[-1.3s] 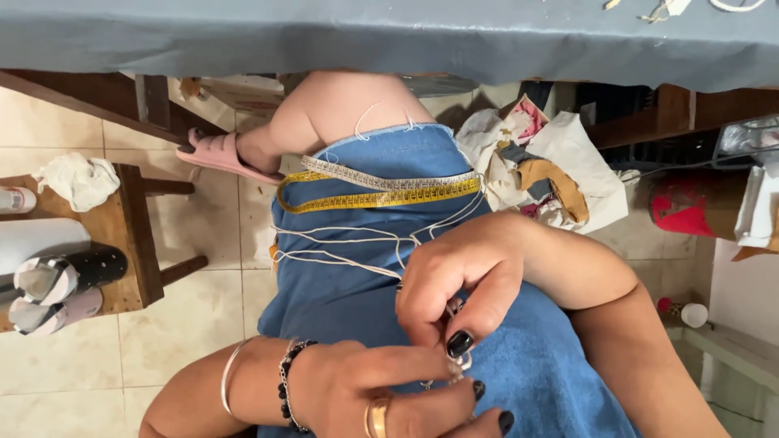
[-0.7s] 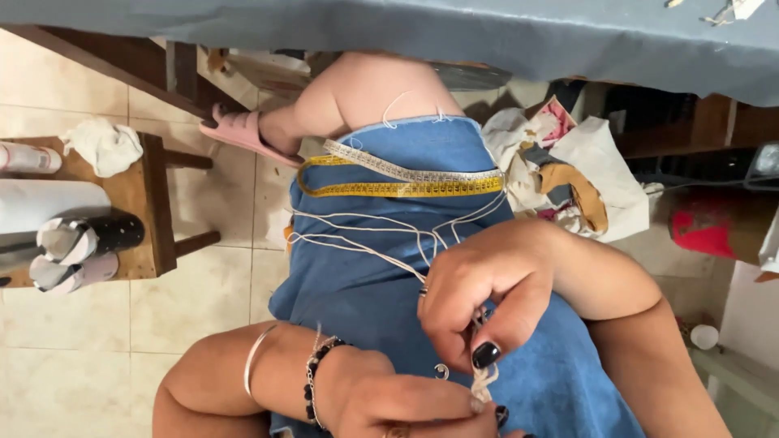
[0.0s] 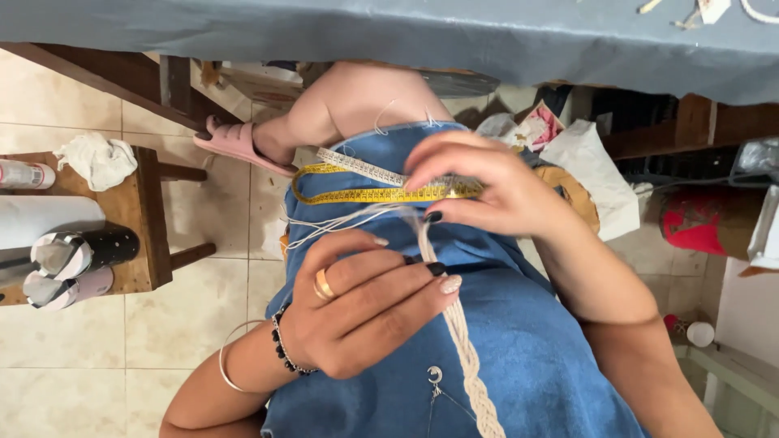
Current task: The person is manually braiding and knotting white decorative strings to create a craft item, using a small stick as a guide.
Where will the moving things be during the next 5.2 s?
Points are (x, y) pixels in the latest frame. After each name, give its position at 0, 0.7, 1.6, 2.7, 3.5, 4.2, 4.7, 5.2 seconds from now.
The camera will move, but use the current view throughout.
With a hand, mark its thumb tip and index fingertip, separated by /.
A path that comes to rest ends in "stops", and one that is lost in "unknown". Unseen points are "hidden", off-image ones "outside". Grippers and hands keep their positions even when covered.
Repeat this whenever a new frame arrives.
white braided cord with loose strands: (453, 310) (457, 308) (476, 328) (430, 394) (425, 328) (422, 190) (417, 188) (414, 180)
left hand: (436, 285)/(451, 280) (434, 295)/(448, 286) (452, 329)/(470, 323) (284, 270)/(292, 268) outside/(410, 423) (413, 163)/(419, 151) (412, 159)/(416, 145) (405, 170)/(414, 154)
right hand: (431, 215)/(420, 201) (467, 333)/(473, 332) (473, 312)/(471, 287) (607, 137)/(602, 123) (527, 422)/(465, 426) (429, 170)/(413, 162) (422, 174)/(411, 165) (415, 192)/(410, 177)

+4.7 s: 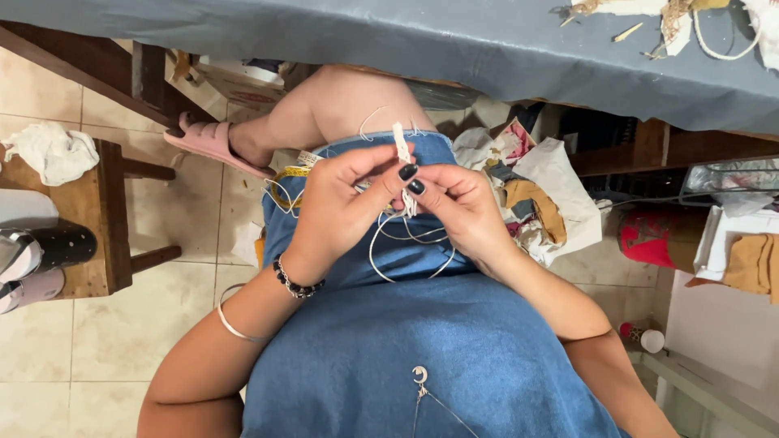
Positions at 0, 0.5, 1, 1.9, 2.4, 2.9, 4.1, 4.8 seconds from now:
left hand: (406, 165)/(410, 152) (398, 176)/(406, 162) (399, 210)/(400, 176) (397, 203)/(402, 191) (389, 203)/(392, 199) (400, 211)/(398, 213) (405, 223)/(397, 210) (397, 212)/(392, 191)
right hand: (412, 181)/(401, 172) (404, 199)/(399, 183) (409, 206)/(410, 186) (411, 200)/(411, 187) (412, 197)/(417, 186) (411, 201)/(414, 191) (403, 215)/(401, 195) (407, 210)/(406, 195)

